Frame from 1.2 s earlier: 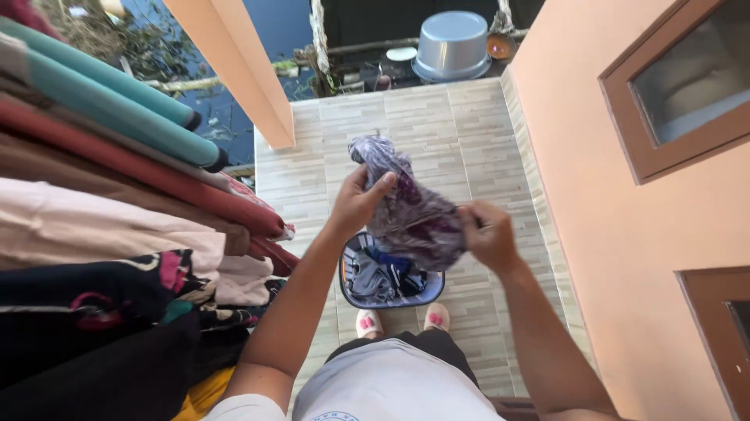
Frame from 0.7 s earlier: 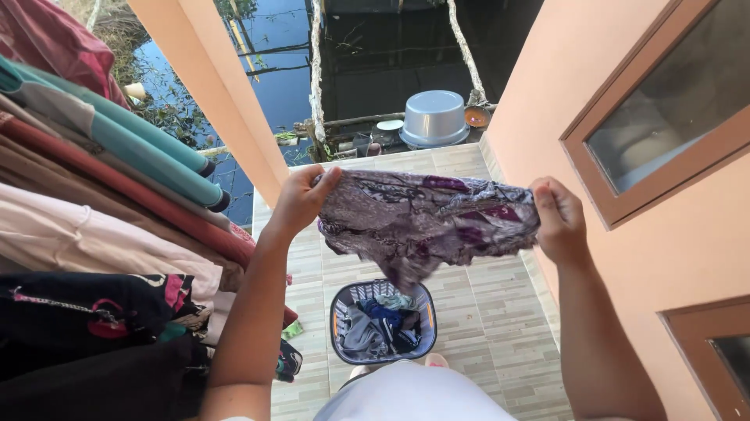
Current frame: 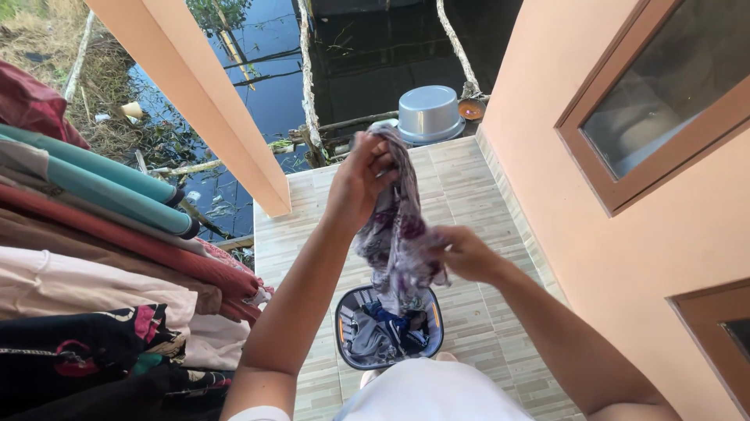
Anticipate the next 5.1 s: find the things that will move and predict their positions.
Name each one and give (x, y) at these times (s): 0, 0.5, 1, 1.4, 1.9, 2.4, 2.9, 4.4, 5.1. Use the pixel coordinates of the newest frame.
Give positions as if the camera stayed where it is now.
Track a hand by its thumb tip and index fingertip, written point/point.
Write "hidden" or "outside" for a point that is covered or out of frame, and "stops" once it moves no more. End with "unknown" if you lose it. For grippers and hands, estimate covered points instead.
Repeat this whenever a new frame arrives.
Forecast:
purple floral garment: (398, 222) (435, 245) (471, 230) (464, 213) (402, 215) (415, 210) (452, 240) (411, 251) (556, 394)
left hand: (363, 138)/(385, 138) (420, 218)/(417, 196) (409, 204)/(433, 204) (377, 162)/(375, 144) (374, 141)/(379, 134) (376, 176)/(395, 153) (291, 225)/(293, 215) (359, 236)/(355, 221) (508, 366)/(498, 334)
right hand: (427, 249)/(430, 251) (468, 183)/(466, 202) (528, 149)/(554, 139) (579, 156)/(593, 172) (448, 284)/(443, 272) (469, 218)/(465, 219) (520, 199)/(516, 184) (480, 233)/(472, 229) (611, 400)/outside

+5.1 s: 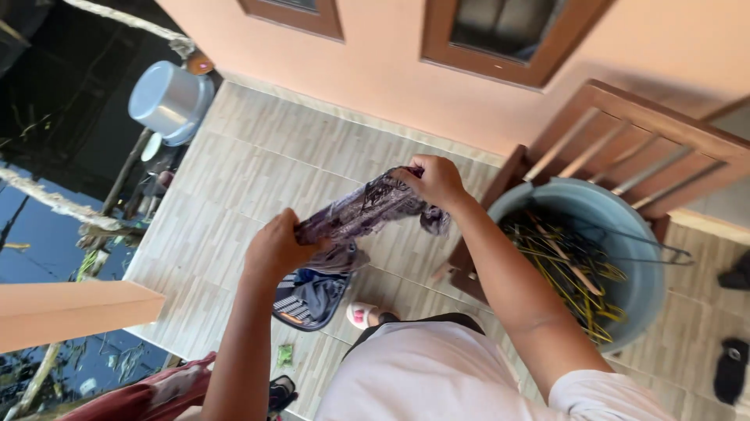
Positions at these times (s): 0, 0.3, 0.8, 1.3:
purple floral garment: (366, 213) (436, 238) (447, 244) (459, 257)
peach clothes hanger: (577, 269) (566, 253) (555, 236) (571, 233)
left hand: (320, 238)/(295, 229) (362, 239)/(357, 228) (399, 246)/(392, 242) (422, 262)/(414, 263)
right hand: (393, 176)/(419, 182) (500, 193)/(497, 199) (543, 264)/(543, 275) (572, 275)/(570, 277)

